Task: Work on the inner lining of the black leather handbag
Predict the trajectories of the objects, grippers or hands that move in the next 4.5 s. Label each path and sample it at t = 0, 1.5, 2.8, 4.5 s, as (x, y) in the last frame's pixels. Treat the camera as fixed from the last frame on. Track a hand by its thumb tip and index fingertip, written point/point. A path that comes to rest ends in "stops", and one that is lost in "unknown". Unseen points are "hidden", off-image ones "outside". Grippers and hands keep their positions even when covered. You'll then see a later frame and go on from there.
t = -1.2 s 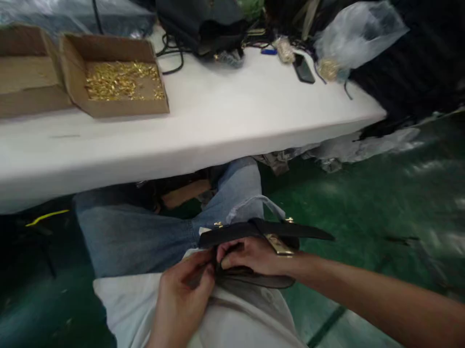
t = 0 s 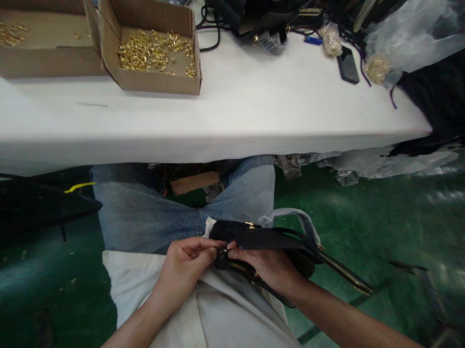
black leather handbag: (260, 246) (248, 246) (256, 253) (243, 254)
left hand: (218, 250)/(223, 248) (214, 270)/(230, 254) (218, 288)/(253, 271) (230, 266)/(248, 262)
right hand: (230, 253)/(226, 250) (234, 253)/(236, 257) (248, 264)/(252, 257) unknown

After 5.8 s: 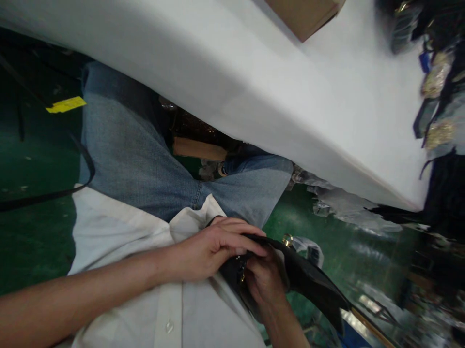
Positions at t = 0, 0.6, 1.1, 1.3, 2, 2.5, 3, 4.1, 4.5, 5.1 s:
black leather handbag: (262, 261) (260, 260) (261, 260) (261, 261) (261, 264) (259, 261) (270, 253) (270, 248) (271, 249) (270, 243)
left hand: (245, 248)/(271, 258) (241, 261)/(274, 255) (239, 266)/(271, 261) (240, 263)/(274, 258) (242, 266)/(276, 264) (243, 261)/(271, 255) (243, 245)/(269, 236) (244, 231)/(268, 224) (249, 236)/(271, 225) (246, 230)/(265, 219)
right hand: (237, 258)/(241, 241) (238, 259)/(238, 233) (234, 266)/(237, 239) (236, 260)/(237, 238) (241, 267)/(247, 246) (237, 261)/(236, 242) (246, 271)/(249, 247) (259, 251)/(256, 255) (265, 259)/(255, 259) (265, 247)/(257, 243)

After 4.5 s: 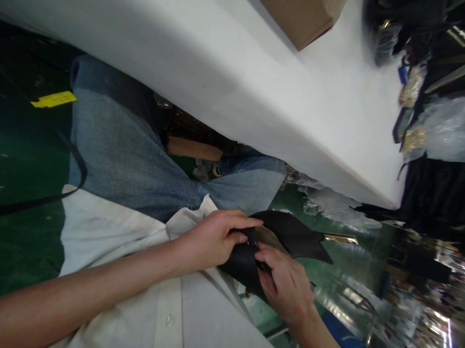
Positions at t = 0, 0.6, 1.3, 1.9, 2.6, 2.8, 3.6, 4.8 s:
black leather handbag: (267, 247) (267, 241) (262, 238) (260, 240) (257, 241) (257, 243) (257, 238) (259, 239)
left hand: (246, 235)/(267, 224) (243, 229)/(261, 218) (242, 239)/(262, 226) (244, 253)/(263, 231) (239, 255)/(260, 233) (240, 260)/(261, 235) (236, 284)/(253, 221) (234, 253)/(254, 239)
right hand: (262, 257)/(252, 257) (262, 246)/(254, 241) (256, 248)/(255, 248) (250, 252)/(254, 253) (248, 252)/(253, 256) (250, 254)/(252, 256) (249, 249)/(249, 249) (250, 254)/(248, 249)

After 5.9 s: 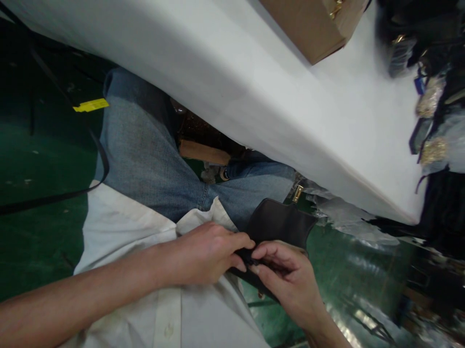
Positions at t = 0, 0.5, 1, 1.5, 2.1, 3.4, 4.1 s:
black leather handbag: (267, 244) (272, 242) (283, 243) (292, 245) (296, 247) (291, 240) (293, 242)
left hand: (240, 262)/(252, 254) (239, 249)/(249, 250) (244, 242)/(248, 252) (244, 241)/(272, 228) (237, 240)/(258, 256) (241, 239)/(254, 253) (257, 250)/(248, 254)
right hand: (252, 264)/(254, 260) (254, 258)/(253, 247) (258, 254)/(256, 244) (262, 249)/(260, 237) (267, 253)/(266, 241) (258, 248)/(251, 246) (257, 247)/(247, 240)

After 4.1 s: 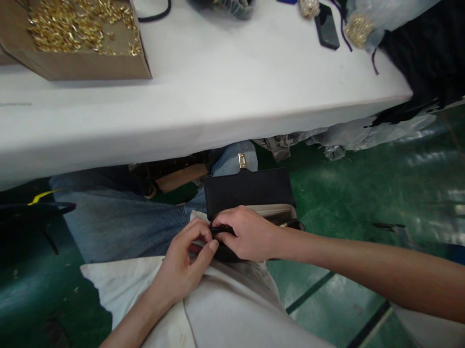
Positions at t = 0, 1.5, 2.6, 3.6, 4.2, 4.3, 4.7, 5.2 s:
black leather handbag: (250, 211) (249, 218) (237, 227) (233, 232) (228, 229) (225, 230) stops
left hand: (213, 240)/(209, 248) (209, 255)/(211, 251) (198, 265)/(203, 267) (198, 262)/(203, 267) (195, 259)/(200, 262) (194, 258)/(199, 263) (194, 263)/(200, 272) (200, 252)/(203, 242)
right hand: (220, 236)/(211, 235) (219, 243)/(212, 249) (218, 249)/(211, 250) (214, 248)/(208, 250) (205, 256)/(201, 253) (204, 254)/(201, 251) (210, 255)/(204, 255) (214, 250)/(206, 248)

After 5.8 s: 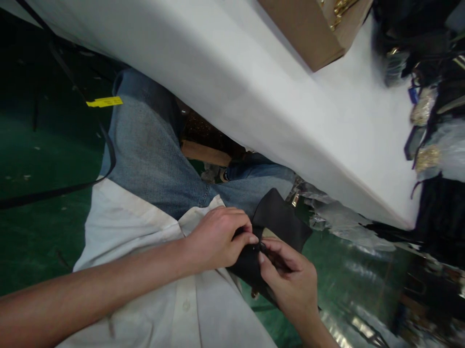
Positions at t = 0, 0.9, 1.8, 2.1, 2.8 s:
black leather handbag: (266, 244) (259, 253) (274, 250) (281, 251) (290, 258)
left hand: (253, 237)/(248, 240) (256, 230)/(246, 229) (261, 257)/(252, 229) (264, 262)/(255, 229) (264, 257)/(261, 235)
right hand: (260, 252)/(256, 248) (262, 254)/(254, 253) (268, 245)/(260, 229) (278, 249)/(265, 230) (260, 254)/(259, 252)

